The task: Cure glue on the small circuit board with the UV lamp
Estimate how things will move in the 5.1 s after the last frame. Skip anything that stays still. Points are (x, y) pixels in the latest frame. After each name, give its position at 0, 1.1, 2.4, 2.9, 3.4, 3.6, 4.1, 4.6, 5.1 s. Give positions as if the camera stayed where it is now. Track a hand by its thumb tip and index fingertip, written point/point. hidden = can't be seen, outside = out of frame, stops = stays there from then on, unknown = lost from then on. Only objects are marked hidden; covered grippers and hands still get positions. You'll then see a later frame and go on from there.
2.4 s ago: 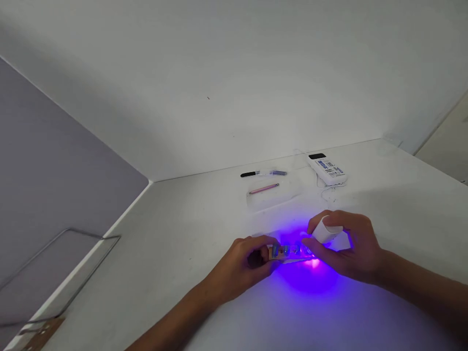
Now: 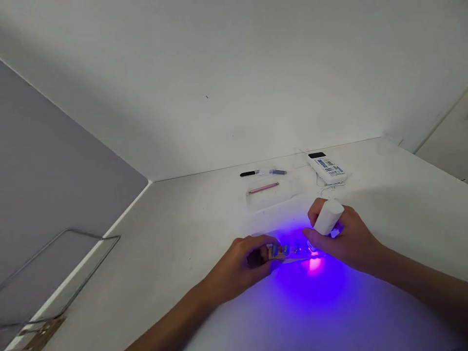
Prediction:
left hand: (279, 259)/(280, 256) (279, 260)/(275, 261) (279, 259)/(271, 264) (279, 260)/(272, 264) (279, 261)/(277, 261) (278, 261)/(278, 259) stops
right hand: (307, 230)/(318, 231) (299, 227)/(312, 228) (304, 224)/(316, 236) (304, 227)/(318, 238) (303, 230)/(317, 241) stops

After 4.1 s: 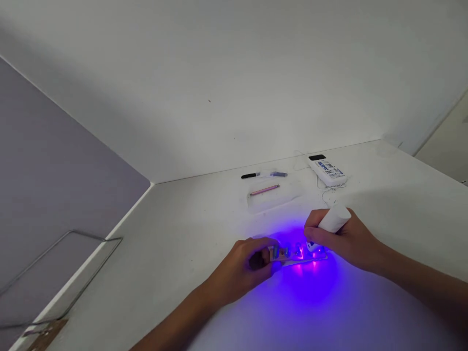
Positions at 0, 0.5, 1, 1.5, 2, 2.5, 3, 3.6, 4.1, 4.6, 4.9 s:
right hand: (304, 232)/(316, 243) (305, 232)/(317, 244) (304, 233)/(317, 245) (305, 233)/(318, 245) (303, 239)/(317, 250) (306, 243)/(323, 250) stops

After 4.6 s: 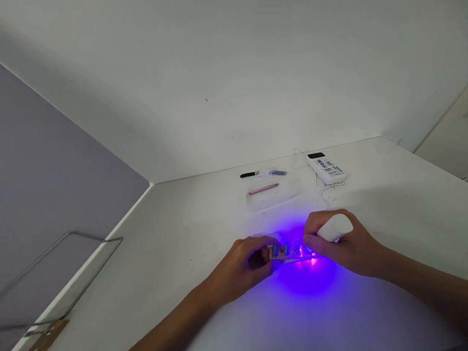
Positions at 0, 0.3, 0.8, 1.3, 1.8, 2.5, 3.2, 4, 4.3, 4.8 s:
left hand: (277, 261)/(274, 262) (278, 260)/(277, 260) (278, 260)/(276, 261) (278, 260)/(275, 263) (277, 260)/(278, 260) (277, 260)/(278, 259) (278, 260)/(281, 253) (281, 260)/(280, 260) stops

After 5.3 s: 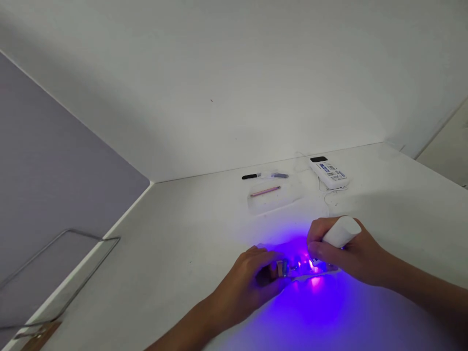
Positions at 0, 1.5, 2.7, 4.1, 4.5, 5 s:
left hand: (286, 277)/(280, 282) (285, 277)/(288, 273) stops

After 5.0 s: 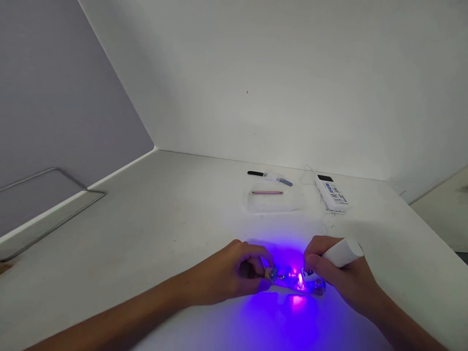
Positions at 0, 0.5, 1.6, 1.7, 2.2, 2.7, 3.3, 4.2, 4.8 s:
right hand: (303, 259)/(314, 274) (304, 259)/(314, 275) (308, 252)/(309, 261) (310, 253)/(313, 262) (327, 253)/(330, 255) (303, 259)/(313, 275) stops

